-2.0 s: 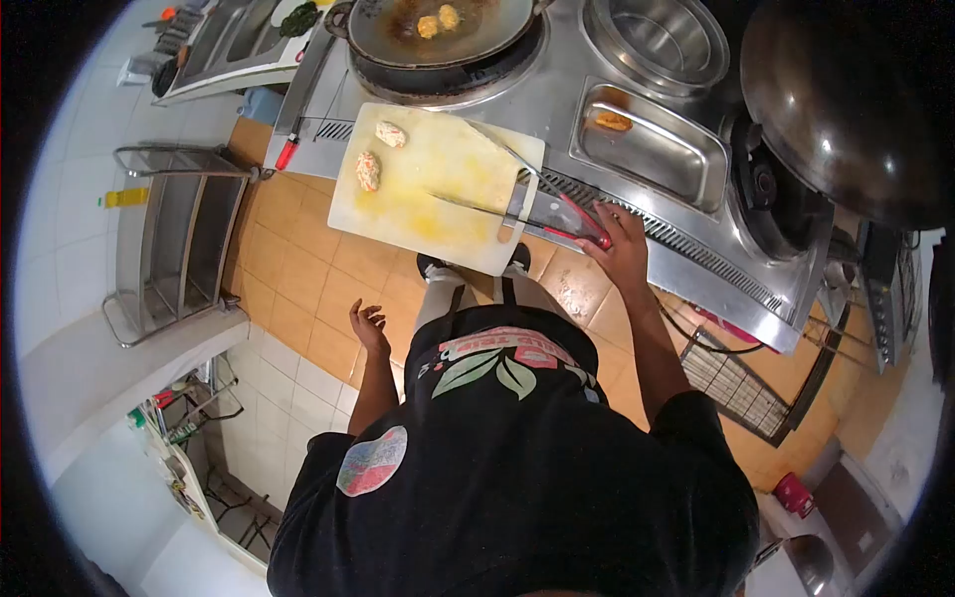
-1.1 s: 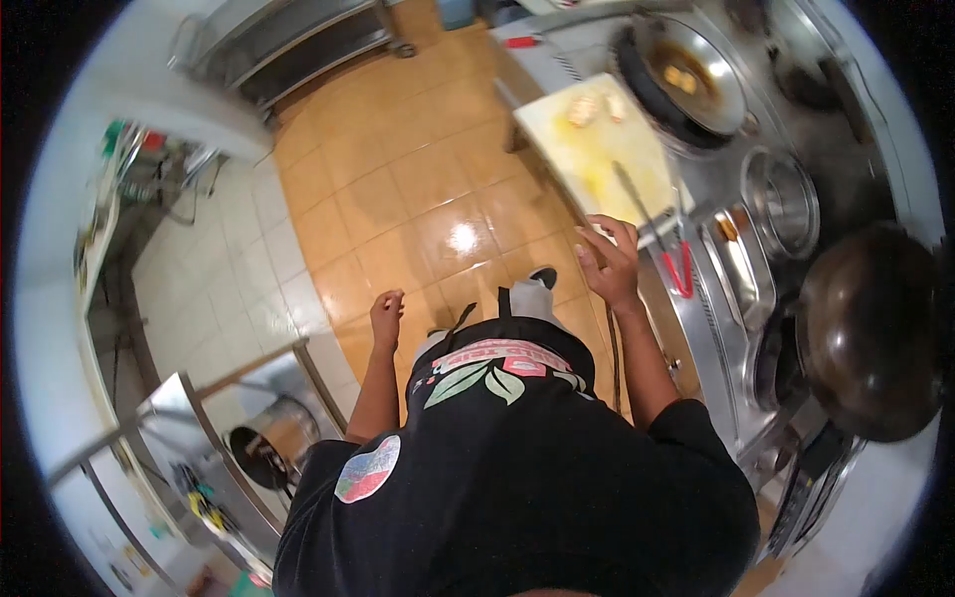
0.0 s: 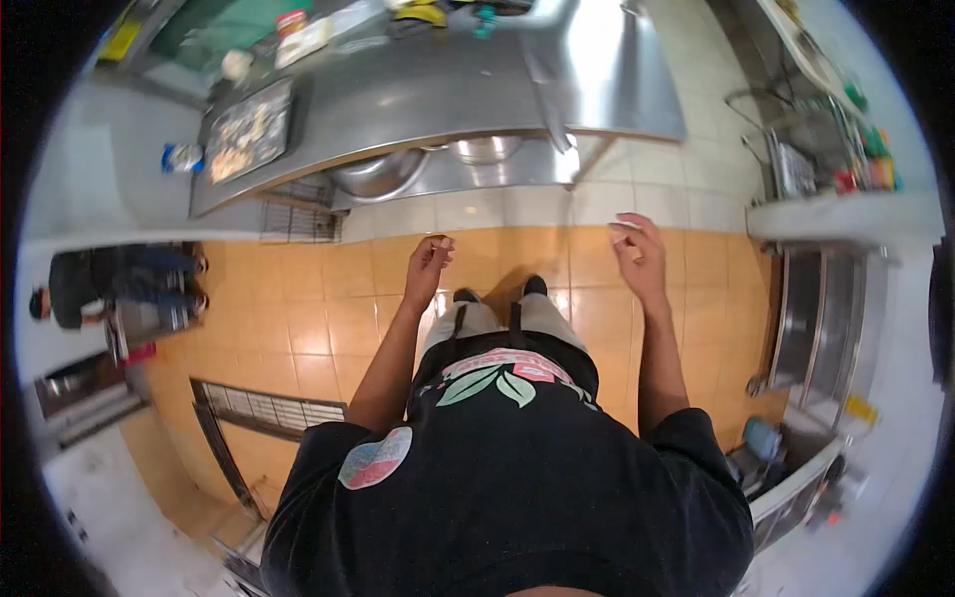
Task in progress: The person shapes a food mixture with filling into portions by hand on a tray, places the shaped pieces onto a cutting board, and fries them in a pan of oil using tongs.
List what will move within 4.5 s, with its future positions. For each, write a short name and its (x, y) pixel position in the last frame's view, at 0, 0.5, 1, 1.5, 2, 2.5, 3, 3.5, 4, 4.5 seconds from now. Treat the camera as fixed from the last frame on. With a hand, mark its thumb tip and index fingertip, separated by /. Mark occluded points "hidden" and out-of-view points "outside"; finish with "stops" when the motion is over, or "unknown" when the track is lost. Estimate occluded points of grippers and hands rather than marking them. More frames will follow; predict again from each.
metal spoon: hidden (277, 117) (277, 117) (252, 130) (245, 148) (254, 158) (257, 114) (252, 111) (265, 113) (262, 117)
oval portion of food mixture with filling: hidden hidden (246, 141) (207, 145) (215, 148) (207, 156) (226, 134) (238, 118) (238, 122) (235, 126)
left hand: (444, 243)/(451, 247) (224, 137)/(220, 131) (240, 148)/(242, 138) (209, 148)/(204, 149) (220, 151)/(211, 154) (210, 156)/(207, 160) (219, 143)/(225, 137) (233, 130)/(239, 125) stops
right hand: (617, 237)/(615, 225) (503, 95)/(508, 84) (270, 111)/(265, 105) (259, 118)/(256, 116) (253, 138)/(248, 140) (253, 144)/(256, 147) (258, 115)/(258, 110) (255, 121)/(249, 109) (274, 131)/(257, 114) (273, 130)/(254, 112)

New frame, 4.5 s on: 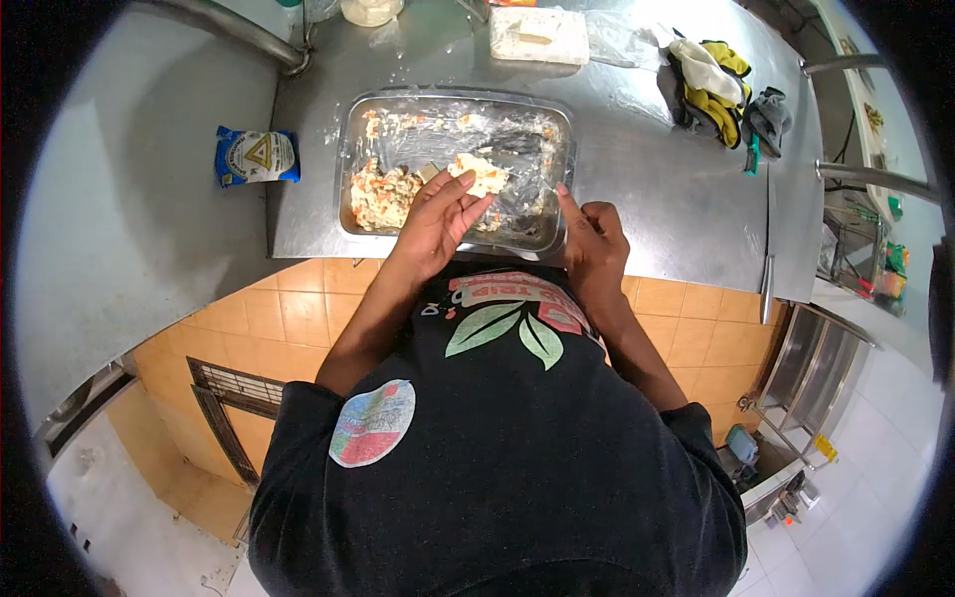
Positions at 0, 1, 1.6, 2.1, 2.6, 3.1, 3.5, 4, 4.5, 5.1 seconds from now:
metal spoon: (534, 181) (516, 173) hidden hidden hidden hidden (564, 212) stops
oval portion of food mixture with filling: (477, 175) (462, 174) (486, 162) (513, 185) (515, 194) (504, 182) (462, 192) (450, 206) (492, 187) (507, 149)
left hand: (465, 178)/(470, 175) (455, 170)/(462, 165) (484, 184)/(476, 157) (496, 209)/(503, 169) (450, 178)/(448, 150) (463, 194)/(466, 166) (454, 159)/(463, 152) (448, 156)/(453, 166) (474, 201)/(455, 114) (490, 156)/(494, 83)
right hand: (572, 228)/(561, 192) (539, 195)/(534, 172) (522, 178)/(512, 156) (520, 192)/(512, 164) (533, 182)/(502, 176) (498, 190)/(494, 175) (519, 185)/(494, 163) (600, 148)/(557, 129) (517, 131)/(466, 126) (562, 103)/(514, 81)

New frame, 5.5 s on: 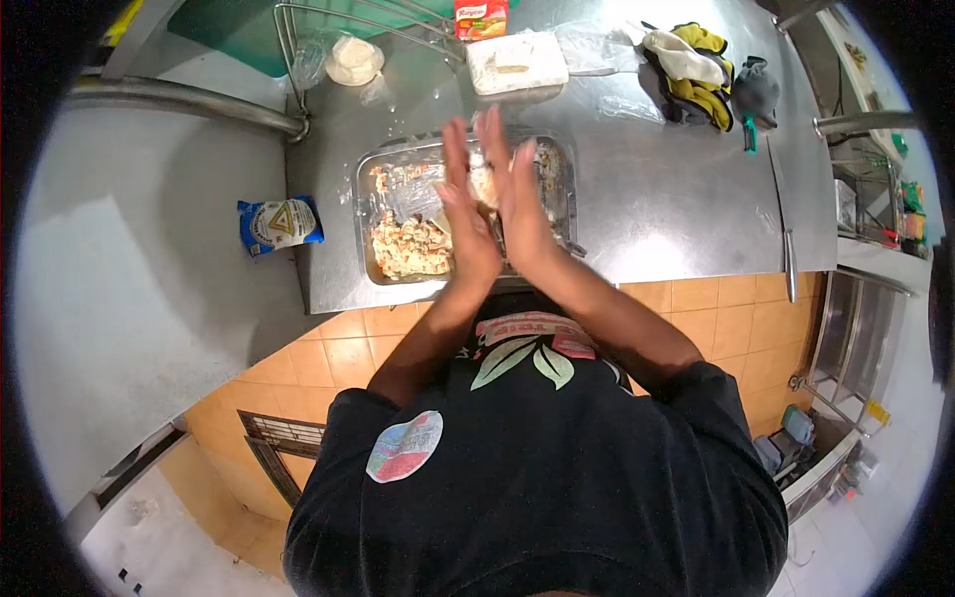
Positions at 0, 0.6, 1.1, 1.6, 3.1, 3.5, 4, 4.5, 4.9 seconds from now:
oval portion of food mixture with filling: (482, 184) (488, 184) (450, 214) (478, 201) (534, 215) (526, 192) (507, 190) (504, 198) (439, 238)
left hand: (441, 185)/(450, 126) (446, 180)/(488, 146) (415, 175)/(444, 173) (411, 192)/(468, 160) (505, 210)/(528, 160) (499, 197)/(522, 162) (506, 206)/(470, 162) (468, 211)/(450, 169) (435, 241)/(428, 222)
right hand: (529, 154)/(492, 119) (519, 113)/(513, 99) (640, 143)/(596, 86) (527, 133)/(474, 130) (573, 176)/(564, 121) (566, 119)/(540, 112) (524, 171)/(496, 160) (538, 159)/(490, 173) (509, 206)/(515, 171)

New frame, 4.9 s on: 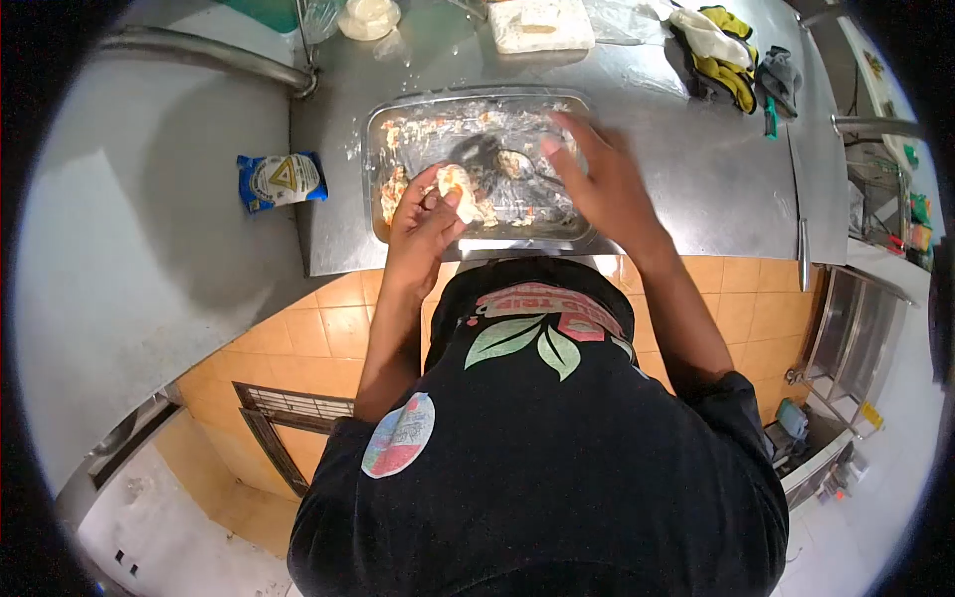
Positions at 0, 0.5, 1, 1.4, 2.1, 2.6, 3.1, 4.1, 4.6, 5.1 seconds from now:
metal spoon: (537, 176) (531, 155) (550, 148) (516, 130) (520, 132) (549, 107) (527, 118) (611, 126) (529, 171) (526, 164)
oval portion of food mixture with filling: (457, 193) (449, 181) (458, 156) (468, 146) (479, 152) (482, 123) (489, 129) (486, 136) (453, 174) (535, 168)
left hand: (452, 195)/(444, 176) (427, 176)/(439, 165) (442, 167)/(441, 155) (453, 159)/(457, 140) (455, 148)/(470, 132) (453, 129)/(472, 108) (472, 121)/(484, 122) (452, 147)/(482, 115) (449, 183)/(455, 155) (541, 193)/(517, 131)
right hand: (540, 157)/(544, 124) (560, 171)/(565, 163) (557, 177)/(557, 188) (540, 152)/(538, 156) (554, 146)/(555, 142) (603, 128)/(594, 143) (562, 135)/(564, 151) (638, 141)/(638, 136) (545, 191)/(546, 175) (559, 121)/(520, 120)

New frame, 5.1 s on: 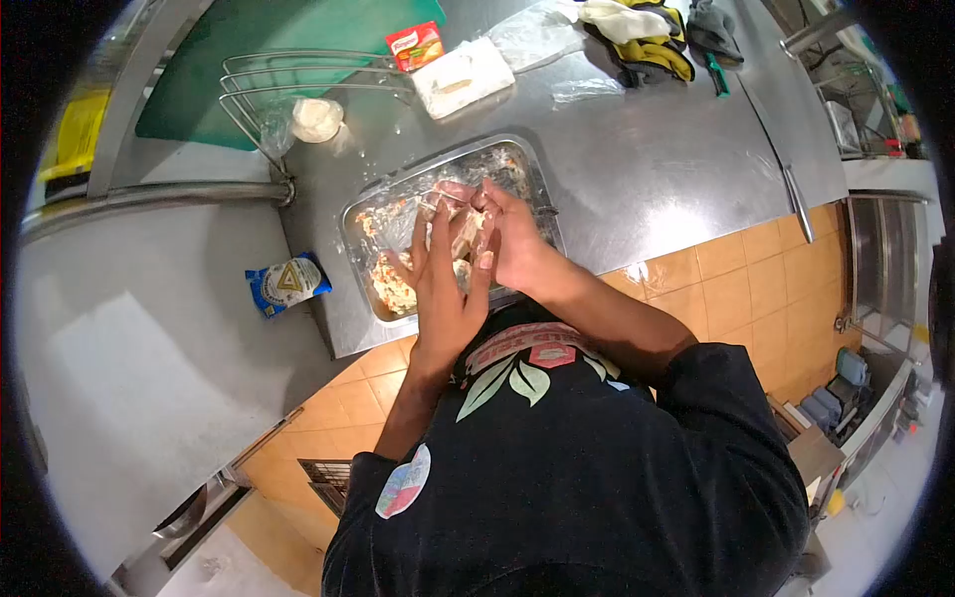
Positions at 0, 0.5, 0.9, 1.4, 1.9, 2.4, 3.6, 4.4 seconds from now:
oval portion of food mixture with filling: (472, 231) (472, 222) (418, 237) (404, 255) (407, 263) (402, 241) (768, 440) (793, 519)
left hand: (478, 255)/(439, 208) (436, 224)/(412, 194) (378, 223)/(398, 211) (357, 235)/(378, 223) (370, 245)/(378, 216) (348, 220)/(349, 181) (788, 445)/(781, 437) (834, 494)/(834, 490)
right hand: (486, 176)/(450, 190) (507, 167)/(458, 184) (513, 176)/(462, 147) (529, 166)/(494, 150) (481, 194)/(453, 195) (425, 240)/(404, 209) (773, 461)/(775, 446) (795, 522)/(799, 523)

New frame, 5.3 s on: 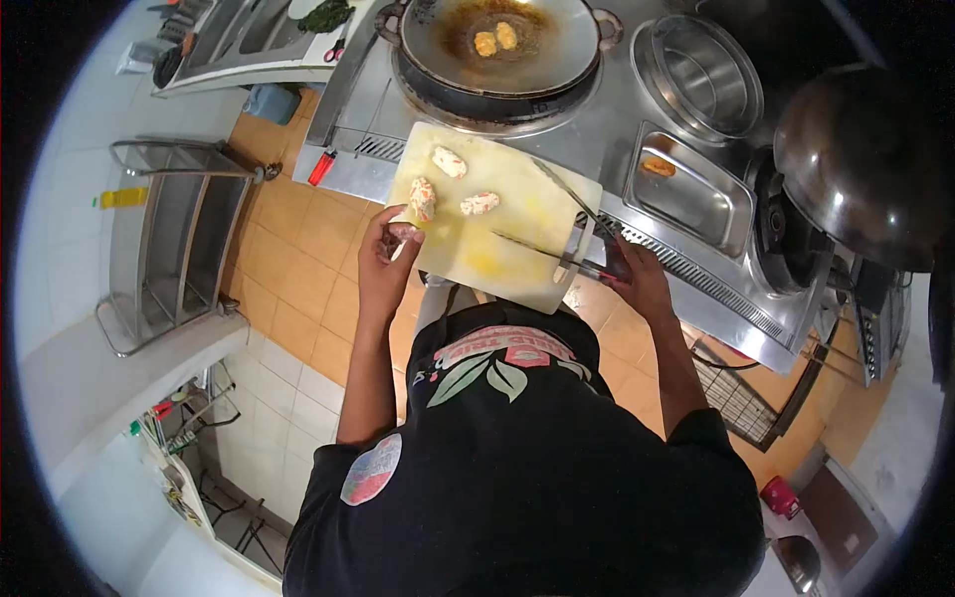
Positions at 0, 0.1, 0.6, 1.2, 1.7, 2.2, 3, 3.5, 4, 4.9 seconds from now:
red-handled metal tongs: (575, 239) (575, 236) (625, 217) (556, 63) (563, 64) (584, 68) (508, 70) (549, 74) (563, 75) (598, 220)
left hand: (421, 234)/(407, 209) (424, 229)/(411, 202) (428, 229)/(418, 207) (372, 247)/(368, 234) (333, 258)/(331, 246) (336, 255)/(332, 241) (330, 246)/(328, 232) (334, 251)/(330, 235) (333, 250)/(331, 234) (387, 240)/(383, 223)
right hand: (610, 282)/(620, 235) (613, 280)/(621, 236) (643, 262)/(661, 227) (585, 95)/(601, 74) (591, 85)/(601, 90) (621, 69)/(603, 95) (520, 97)/(546, 96) (575, 72)/(561, 96) (601, 71)/(589, 105) (629, 272)/(646, 239)

